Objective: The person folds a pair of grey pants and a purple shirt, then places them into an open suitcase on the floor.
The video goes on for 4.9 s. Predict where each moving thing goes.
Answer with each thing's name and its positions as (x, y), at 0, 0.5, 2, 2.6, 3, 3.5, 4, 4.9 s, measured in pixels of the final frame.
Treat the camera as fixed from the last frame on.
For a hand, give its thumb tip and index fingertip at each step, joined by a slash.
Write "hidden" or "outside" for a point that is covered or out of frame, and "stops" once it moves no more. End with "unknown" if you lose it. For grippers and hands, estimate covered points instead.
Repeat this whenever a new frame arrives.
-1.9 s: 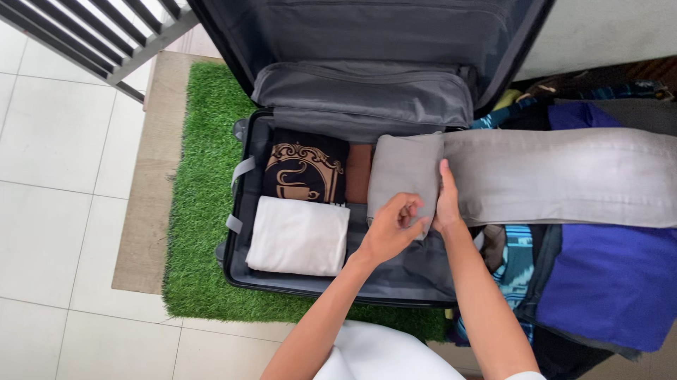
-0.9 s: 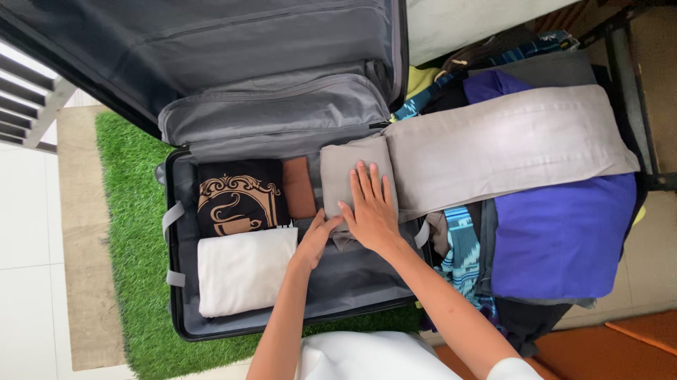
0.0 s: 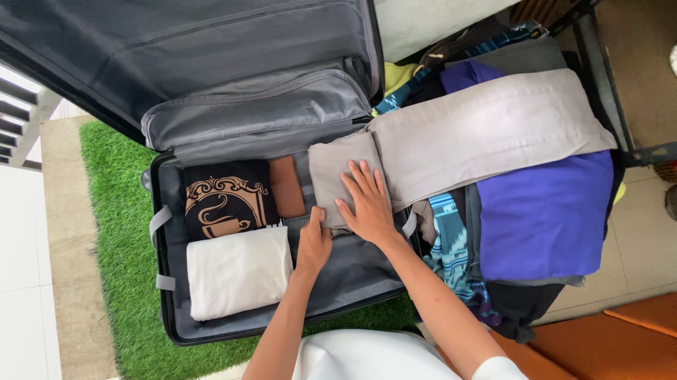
grey pants: (434, 150) (436, 147) (466, 136) (449, 138) (448, 132) (454, 143) (456, 148) (464, 149)
left hand: (326, 227)/(322, 215) (324, 219)/(317, 215) (403, 172)/(406, 164) (380, 177)/(379, 176) (398, 170)/(391, 172) (406, 187)/(397, 178) (403, 183)/(385, 166) (400, 163)/(384, 156)
right hand: (339, 201)/(344, 174) (336, 234)/(329, 200) (410, 154)/(401, 169) (441, 139)/(442, 127) (449, 128)/(451, 113) (486, 146)/(485, 127) (555, 162)/(563, 153) (590, 145)/(597, 128)

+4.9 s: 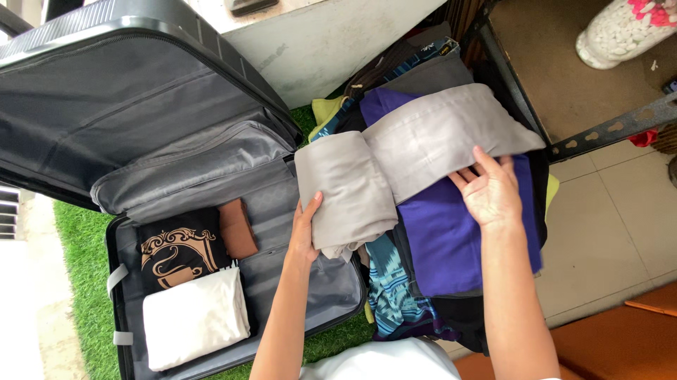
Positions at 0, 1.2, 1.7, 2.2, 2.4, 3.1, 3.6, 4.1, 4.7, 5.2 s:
grey pants: (377, 173) (409, 205) (414, 202) (413, 201) (413, 200) (409, 199) (392, 201) (414, 197) (487, 194) (490, 196)
left hand: (320, 194)/(319, 189) (341, 207)/(337, 196) (347, 211)/(335, 197) (351, 211)/(328, 197) (351, 212)/(324, 198) (348, 207)/(334, 200) (333, 215)/(310, 198) (375, 242)/(369, 200) (418, 220)/(403, 202) (447, 204)/(446, 190)
right hand: (476, 153)/(491, 136) (566, 231)/(595, 235) (399, 172)/(414, 169) (390, 151)/(402, 147) (367, 192)/(382, 158) (356, 231)/(382, 183) (356, 204)/(376, 163) (417, 196)/(417, 174) (534, 200)/(525, 189) (544, 198)/(516, 191)

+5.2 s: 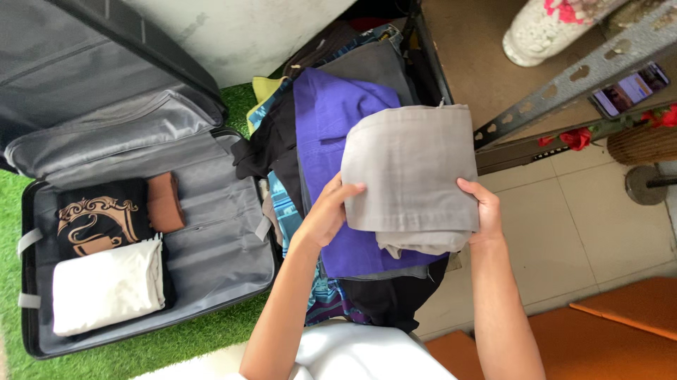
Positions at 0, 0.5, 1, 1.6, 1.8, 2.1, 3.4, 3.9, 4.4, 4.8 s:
grey pants: (409, 175) (282, 227) (191, 263) (200, 234) (208, 225) (218, 214) (224, 192) (211, 197) (197, 193) (189, 193)
left hand: (358, 180)/(367, 167) (253, 206)/(293, 198) (167, 239)/(209, 228) (155, 219)/(196, 211) (156, 207)/(199, 202) (147, 202)/(191, 197) (193, 192)/(200, 190) (198, 205)/(153, 183) (219, 229)/(206, 204) (163, 229)/(152, 216)
right hand: (462, 181)/(443, 173) (318, 215)/(305, 200) (221, 247)/(219, 235) (239, 224)/(243, 208) (249, 215)/(252, 205) (262, 208)/(261, 198) (259, 170)/(254, 181) (256, 191)/(253, 184) (239, 188)/(254, 168) (253, 179)/(258, 158)

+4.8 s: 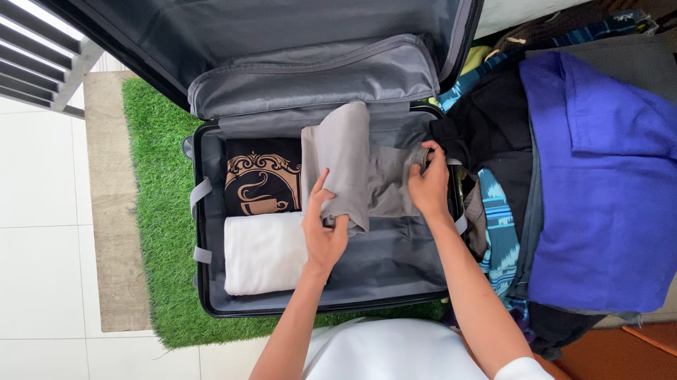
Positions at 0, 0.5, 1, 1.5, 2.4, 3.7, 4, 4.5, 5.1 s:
grey pants: (354, 172) (352, 171) (339, 170) (360, 170) (365, 172) (387, 182) (384, 182) (372, 180) (380, 166)
left hand: (338, 215)/(333, 199) (332, 219)/(325, 202) (308, 213)/(301, 200) (371, 214)/(375, 195) (342, 186)/(318, 156) (360, 170)/(353, 173) (348, 169)/(350, 180) (338, 181)/(337, 175) (341, 195)/(352, 184)
right hand: (414, 165)/(426, 142) (414, 166)/(430, 142) (400, 183)/(420, 140) (411, 181)/(422, 137) (377, 197)/(391, 163) (412, 178)/(419, 163) (400, 168)/(421, 145) (400, 188)/(431, 159) (406, 174)/(413, 160)

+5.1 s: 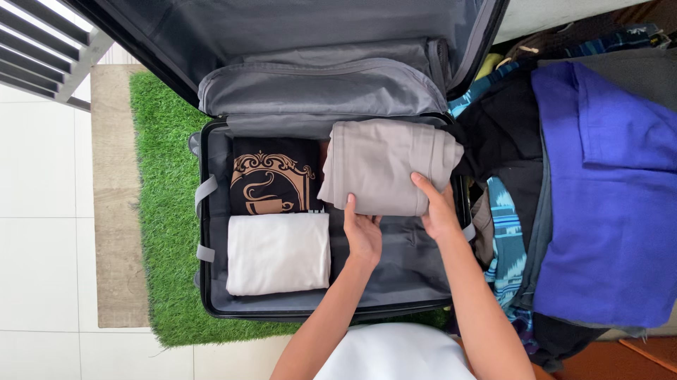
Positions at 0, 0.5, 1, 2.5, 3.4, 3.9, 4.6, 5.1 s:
left hand: (349, 196)/(359, 184) (341, 189)/(348, 196) (339, 194)/(346, 190) (344, 138)/(330, 138) (348, 180)/(347, 175) (337, 179)/(339, 171) (370, 249)/(367, 236) (387, 293)/(388, 279)
right hand: (415, 177)/(422, 162) (408, 176)/(430, 160) (425, 144)/(436, 127) (397, 167)/(426, 137) (402, 155)/(428, 132) (412, 155)/(423, 128) (420, 221)/(443, 192) (396, 291)/(392, 273)

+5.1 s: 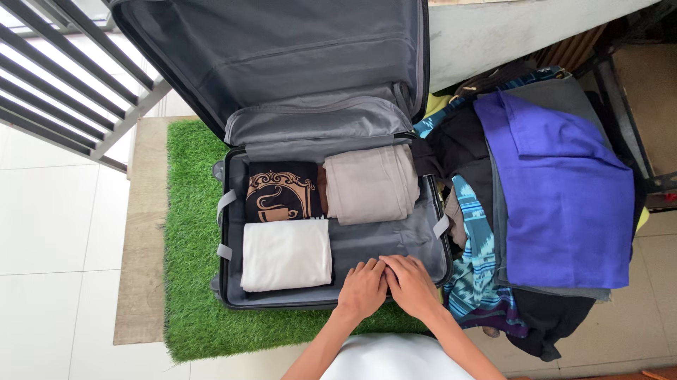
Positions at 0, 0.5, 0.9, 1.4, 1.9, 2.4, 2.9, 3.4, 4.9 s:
purple shirt: (561, 190) (561, 190) (561, 190) (561, 190) (561, 190) (538, 179) (538, 178) (528, 178) (521, 206)
left hand: (382, 278)/(382, 267) (380, 279)/(385, 268) (382, 274)/(384, 264) (433, 248)/(434, 242) (543, 286)/(556, 262) (543, 261)/(558, 252) (505, 232)/(506, 219) (526, 243)/(523, 229) (470, 252)/(486, 233)
right hand: (389, 270)/(384, 256) (388, 272)/(385, 265) (386, 268)/(383, 259) (458, 264)/(456, 258) (553, 263)/(570, 249) (573, 261)/(577, 256) (556, 262)/(568, 255) (586, 251)/(588, 251) (654, 225)/(666, 226)

